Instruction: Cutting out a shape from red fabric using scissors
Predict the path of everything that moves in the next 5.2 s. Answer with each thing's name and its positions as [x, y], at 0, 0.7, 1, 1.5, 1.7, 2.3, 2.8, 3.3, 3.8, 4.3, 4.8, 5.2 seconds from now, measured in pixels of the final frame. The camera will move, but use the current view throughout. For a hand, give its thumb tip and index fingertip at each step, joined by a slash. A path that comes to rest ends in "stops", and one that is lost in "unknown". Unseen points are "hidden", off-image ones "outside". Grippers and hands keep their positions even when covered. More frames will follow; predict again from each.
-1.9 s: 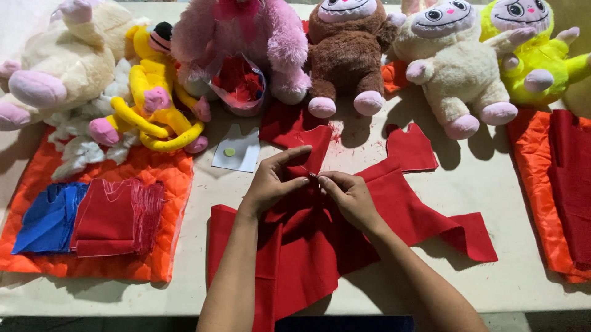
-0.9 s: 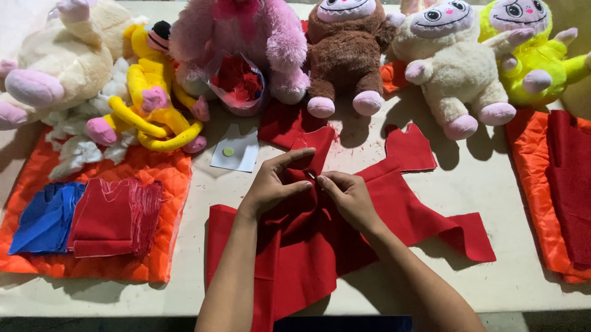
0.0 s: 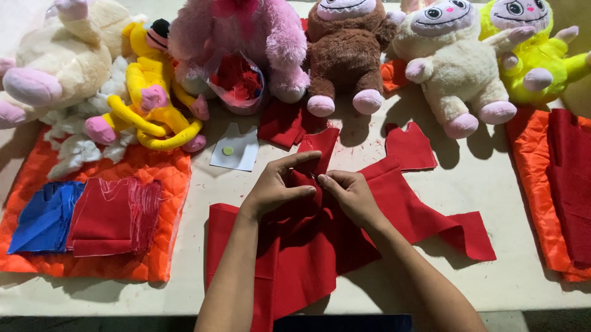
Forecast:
small black thread snips: [317, 179] [316, 177] [340, 172] [323, 174] [323, 172] [321, 171] [321, 172] [321, 172] [322, 170] [322, 171] [321, 171] [343, 164]
left hand: [317, 197]/[319, 154] [308, 181]/[311, 149] [310, 178]/[312, 148] [316, 179]/[317, 150] [318, 178]/[319, 150] [317, 179]/[318, 150] [318, 181]/[318, 150] [320, 184]/[318, 151] [319, 184]/[316, 148] [321, 187]/[320, 150] [321, 190]/[320, 149] [314, 174]/[307, 144]
right hand: [323, 179]/[317, 186] [330, 179]/[321, 185] [351, 171]/[336, 170] [330, 173]/[318, 171] [330, 171]/[319, 165] [326, 170]/[318, 167] [328, 170]/[318, 168] [327, 173]/[318, 172] [332, 172]/[321, 170] [330, 173]/[320, 170] [331, 172]/[321, 169] [352, 163]/[339, 163]

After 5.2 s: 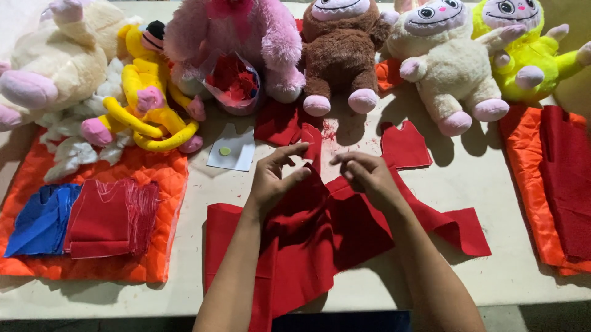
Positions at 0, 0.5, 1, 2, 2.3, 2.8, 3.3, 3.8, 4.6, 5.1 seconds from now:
small black thread snips: [340, 162] [355, 131] [358, 142] [356, 146] [350, 146] [352, 140] [350, 145] [345, 146] [341, 150] [340, 148]
small red vest-shaped fabric cutout: [311, 144] [323, 134] [333, 161] [315, 155] [315, 154] [321, 148] [313, 142] [320, 156] [317, 148] [315, 148]
left hand: [311, 173]/[304, 143] [317, 135]/[307, 119] [331, 161]/[322, 137] [282, 138]/[290, 139] [320, 153]/[287, 114] [321, 152]/[310, 124] [318, 146]/[311, 126] [319, 153]/[314, 133] [320, 155]/[310, 128] [320, 155]/[310, 127]
right hand: [348, 162]/[335, 161] [348, 140]/[344, 127] [342, 149]/[344, 144] [334, 153]/[340, 151] [333, 153]/[337, 153] [347, 139]/[343, 152] [333, 153]/[336, 152] [332, 156]/[336, 158] [343, 143]/[340, 161] [344, 142]/[339, 161]

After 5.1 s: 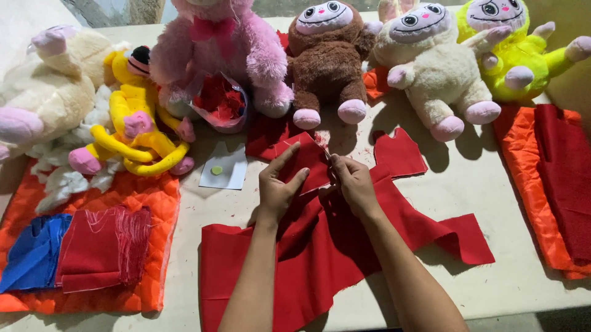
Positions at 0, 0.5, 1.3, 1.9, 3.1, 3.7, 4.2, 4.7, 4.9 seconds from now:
small red vest-shaped fabric cutout: [305, 162] [291, 156] [287, 154] [286, 154] [282, 153] stops
left hand: [310, 170]/[298, 142] [296, 162]/[277, 136] [299, 162]/[273, 134] [297, 162]/[270, 134] [295, 161]/[266, 133] stops
right hand: [334, 155]/[330, 174] [335, 154]/[325, 172] [329, 160]/[320, 175] stops

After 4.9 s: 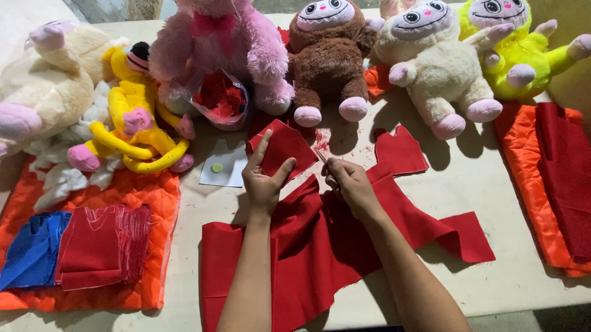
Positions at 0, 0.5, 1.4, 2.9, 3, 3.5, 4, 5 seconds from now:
small black thread snips: [323, 159] [321, 160] [347, 155] [333, 162] [332, 163] [334, 159] [363, 154] [337, 159]
small red vest-shaped fabric cutout: [284, 150] [285, 151] [294, 155] [297, 169] [295, 170] [297, 175] [319, 169] [310, 172]
left hand: [296, 159]/[268, 129] [298, 161]/[271, 131] [304, 166]/[286, 134] [288, 159]/[287, 156] [284, 154]/[284, 153] [308, 166]/[298, 159] [305, 167]/[300, 146] [302, 157]/[285, 137]
right hand: [330, 158]/[326, 178] [329, 158]/[324, 177] [335, 155]/[333, 163] [314, 176]/[316, 169] [315, 178]/[317, 172] [318, 166]/[316, 165] [338, 155]/[344, 153] [325, 167]/[333, 169]

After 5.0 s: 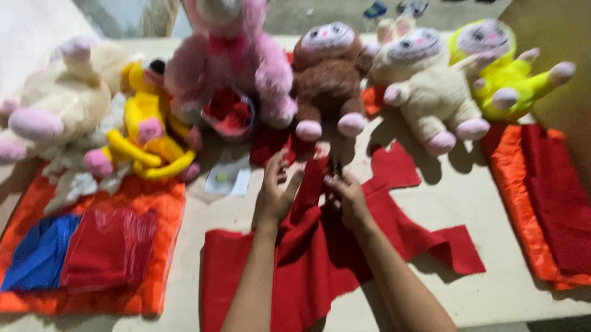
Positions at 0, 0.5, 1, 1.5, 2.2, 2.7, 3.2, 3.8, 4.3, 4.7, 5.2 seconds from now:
small black thread snips: [335, 172] [324, 176] [330, 173] [320, 173] [318, 173] [317, 175] [320, 173] [324, 170] [321, 175] [318, 176] [326, 170]
small red vest-shaped fabric cutout: [310, 183] [303, 183] [299, 185] [302, 182] [302, 181] [304, 182] [304, 183] [304, 184] [299, 181] stops
left hand: [303, 168]/[287, 150] [316, 181]/[308, 176] [306, 175]/[303, 177] [310, 176]/[306, 173] [311, 170]/[308, 173] [315, 172]/[311, 177] [314, 175]/[310, 179] [314, 177]/[311, 180] [308, 178]/[308, 174] [308, 179]/[308, 173] [302, 173]/[300, 174]
right hand: [324, 178]/[331, 181] [311, 188]/[316, 185] [337, 163]/[324, 179] [326, 174]/[318, 181] [323, 174]/[316, 181] [321, 174]/[315, 181] [326, 174]/[320, 181] [329, 171]/[322, 181] [325, 177]/[321, 183] [325, 178]/[319, 185] [333, 170]/[328, 185]

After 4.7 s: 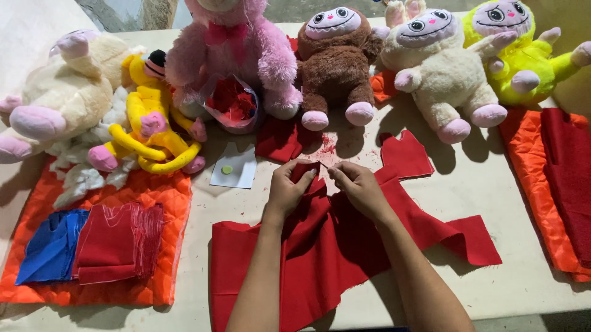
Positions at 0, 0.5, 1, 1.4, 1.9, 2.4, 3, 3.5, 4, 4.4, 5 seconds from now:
small black thread snips: [326, 167] [334, 160] [334, 160] [336, 161] [328, 162] [328, 162] [339, 158] [342, 164] [345, 163] [352, 157] [351, 160]
small red vest-shaped fabric cutout: [306, 173] [302, 172] [307, 171] [309, 171] [300, 167] [310, 169] [299, 177] [318, 168] [319, 178] [328, 172] [325, 173]
left hand: [315, 170]/[316, 164] [309, 164]/[307, 165] [312, 168]/[307, 155] [321, 169]/[313, 155] [311, 162]/[302, 159] [319, 167]/[312, 159] [287, 164]/[292, 162] [332, 165]/[321, 169] [317, 172]/[289, 145] [317, 169]/[316, 152] [297, 163]/[301, 150]
right hand: [333, 169]/[327, 176] [341, 161]/[336, 176] [329, 169]/[327, 165] [337, 157]/[330, 161] [335, 163]/[324, 172] [336, 164]/[330, 179] [341, 160]/[331, 166] [333, 176]/[332, 167] [328, 172]/[336, 170] [356, 151]/[347, 160] [344, 172]/[348, 172]

